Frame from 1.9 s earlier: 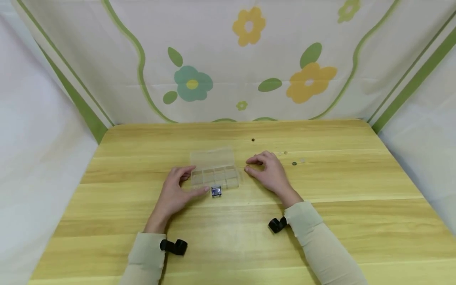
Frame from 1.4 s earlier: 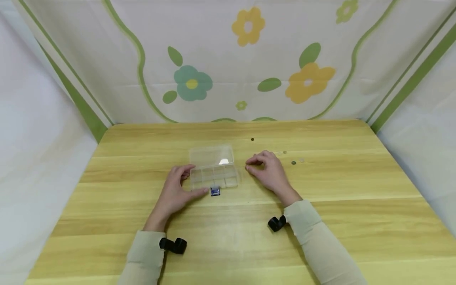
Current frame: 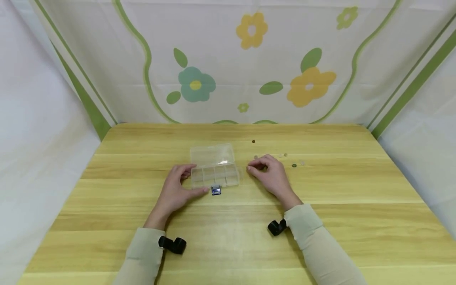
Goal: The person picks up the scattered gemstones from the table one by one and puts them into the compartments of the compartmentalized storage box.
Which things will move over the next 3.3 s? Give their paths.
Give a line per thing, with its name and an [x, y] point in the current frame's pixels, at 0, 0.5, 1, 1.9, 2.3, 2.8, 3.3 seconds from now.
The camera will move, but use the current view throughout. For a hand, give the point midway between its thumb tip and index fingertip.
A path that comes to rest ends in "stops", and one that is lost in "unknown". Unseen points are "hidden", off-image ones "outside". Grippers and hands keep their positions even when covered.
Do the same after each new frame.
small pale gemstone: [248, 166] [247, 165] [238, 166] [234, 172] stops
right hand: [248, 168] [246, 165] [239, 168] [234, 173] stops

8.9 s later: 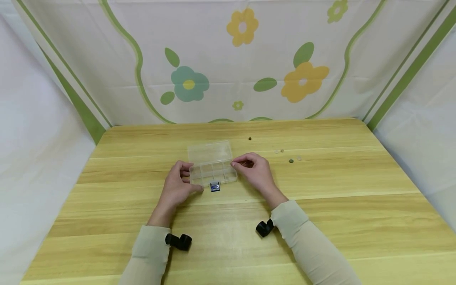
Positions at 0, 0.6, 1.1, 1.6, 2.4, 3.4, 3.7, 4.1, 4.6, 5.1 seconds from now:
right hand: [233, 164] [233, 165] [233, 165] [233, 164] [249, 157] [275, 151] stops

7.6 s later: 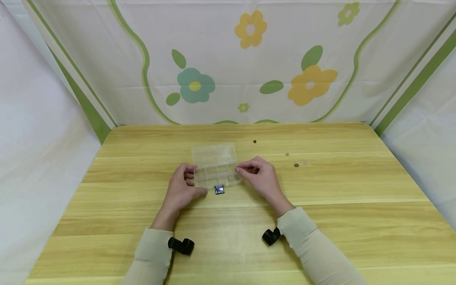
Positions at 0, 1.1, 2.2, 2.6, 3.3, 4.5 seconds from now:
small white gemstone: [236, 168] [227, 176] [226, 176] [226, 176] hidden [226, 181]
right hand: [237, 170] [227, 178] [227, 178] [227, 178] [227, 177] [253, 160]

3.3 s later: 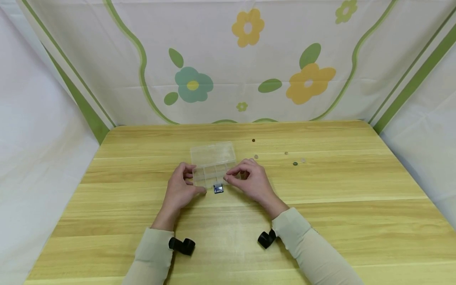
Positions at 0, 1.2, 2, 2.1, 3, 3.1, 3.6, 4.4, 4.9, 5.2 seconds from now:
round gray gemstone: [256, 156] [256, 156] [256, 156] [256, 156] [256, 157] [256, 157] [255, 155] [253, 154] [245, 157] [241, 158]
right hand: [226, 177] [252, 159] [256, 158] [256, 158] [256, 157] [256, 157] [256, 157] [255, 155] [246, 157] [241, 159]

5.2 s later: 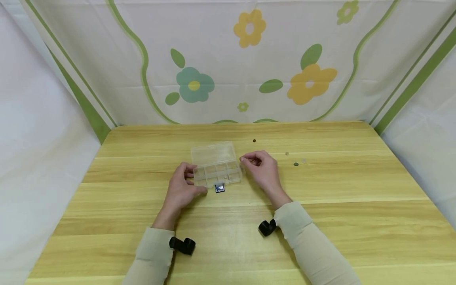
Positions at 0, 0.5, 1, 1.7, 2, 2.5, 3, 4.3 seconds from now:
round gray gemstone: [242, 158] [233, 162] [228, 165] [225, 168] [225, 168] [225, 169] stops
right hand: [242, 159] [233, 163] [228, 165] [224, 168] [224, 169] [224, 169] [224, 169] [266, 151]

